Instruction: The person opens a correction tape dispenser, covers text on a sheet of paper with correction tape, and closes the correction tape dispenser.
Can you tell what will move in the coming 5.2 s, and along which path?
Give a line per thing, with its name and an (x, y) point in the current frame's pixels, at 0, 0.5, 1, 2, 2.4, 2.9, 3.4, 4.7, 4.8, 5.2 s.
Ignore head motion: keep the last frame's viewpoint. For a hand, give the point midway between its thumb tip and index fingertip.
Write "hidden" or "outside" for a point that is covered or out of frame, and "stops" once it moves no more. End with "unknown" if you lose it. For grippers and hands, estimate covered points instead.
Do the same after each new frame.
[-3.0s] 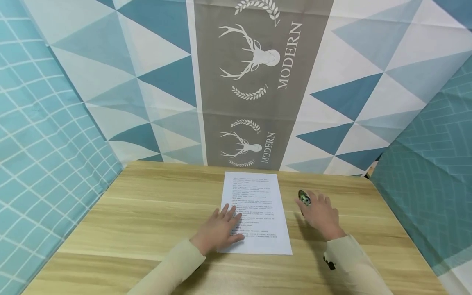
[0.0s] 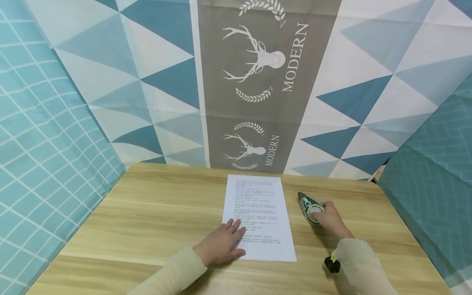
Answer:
green and black correction tape dispenser: (310, 209) (312, 208) (309, 208) (295, 211) (291, 212) (288, 211) (283, 212) (276, 213) (275, 212) (272, 213)
small dark translucent dispenser cap: (301, 196) (298, 199) (292, 203) (278, 207) (274, 208) (271, 209) (266, 211) (259, 211) (257, 212) (254, 212)
right hand: (315, 212) (313, 211) (308, 210) (293, 214) (288, 214) (283, 213) (279, 214) (271, 214) stops

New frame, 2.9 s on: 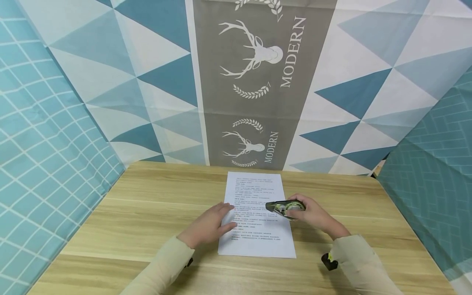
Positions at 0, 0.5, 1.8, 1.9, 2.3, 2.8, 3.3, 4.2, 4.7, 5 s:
green and black correction tape dispenser: (287, 208) (282, 209) (275, 209) (274, 209) (271, 210) (267, 211) (265, 212) stops
small dark translucent dispenser cap: (270, 206) (265, 208) (258, 209) (256, 209) (253, 209) (250, 211) (248, 213) stops
left hand: (231, 217) (231, 216) (236, 214) (237, 214) (239, 214) (241, 215) stops
right hand: (283, 210) (278, 210) (270, 211) (270, 211) (267, 212) (263, 214) (260, 215) stops

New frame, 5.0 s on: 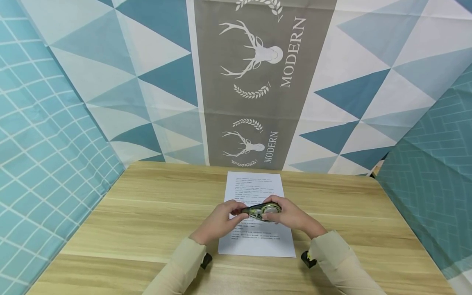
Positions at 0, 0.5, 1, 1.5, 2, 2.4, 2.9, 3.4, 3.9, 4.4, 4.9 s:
green and black correction tape dispenser: (263, 211) (264, 212) (266, 211) (271, 212) (273, 212) (275, 212) stops
small dark translucent dispenser cap: (246, 211) (245, 211) (238, 210) (228, 209) (216, 205) (206, 203) (199, 202) (196, 207) (195, 210) stops
left hand: (244, 215) (244, 215) (237, 213) (227, 212) (214, 208) (203, 204) (195, 203) (191, 209) (190, 212) stops
right hand: (258, 214) (258, 214) (261, 212) (266, 214) (268, 213) (269, 214) stops

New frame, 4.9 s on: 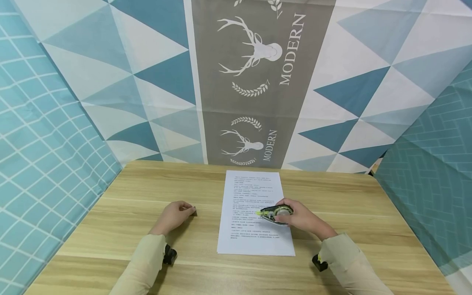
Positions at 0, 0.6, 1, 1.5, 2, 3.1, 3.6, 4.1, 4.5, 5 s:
left hand: (187, 212) (186, 211) (187, 208) (194, 207) (205, 205) (225, 209) (230, 212) (234, 216) (235, 220) unknown

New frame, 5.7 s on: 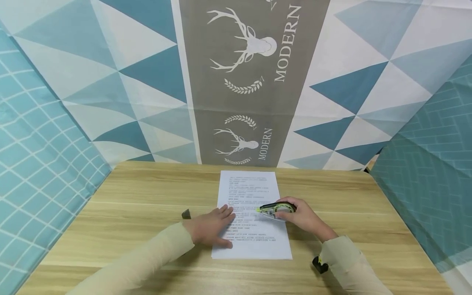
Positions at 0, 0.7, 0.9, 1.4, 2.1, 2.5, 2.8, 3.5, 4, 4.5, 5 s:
green and black correction tape dispenser: (277, 211) (275, 215) (274, 217) (273, 221) (268, 222) (269, 222) (267, 222) (265, 222) (263, 223) (262, 222) (268, 223)
right hand: (271, 211) (270, 218) (269, 221) (267, 224) (260, 226) (261, 225) (259, 226) (257, 227) (255, 227) (255, 226) (262, 226)

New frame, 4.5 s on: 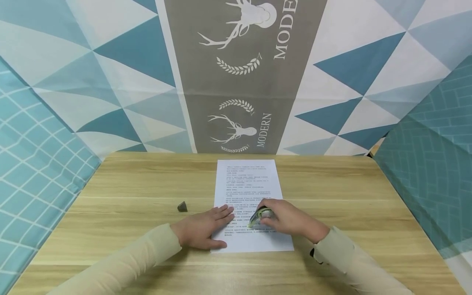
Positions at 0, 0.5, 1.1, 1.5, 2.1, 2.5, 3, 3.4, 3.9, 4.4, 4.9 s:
green and black correction tape dispenser: (262, 216) (268, 217) (280, 216) (282, 216) (286, 217) (289, 217) (293, 216) (291, 211) (288, 199) (281, 185) (275, 184)
right hand: (254, 220) (262, 220) (274, 220) (277, 220) (280, 221) (281, 221) (285, 219) (283, 213) (280, 201) (273, 187) (267, 186)

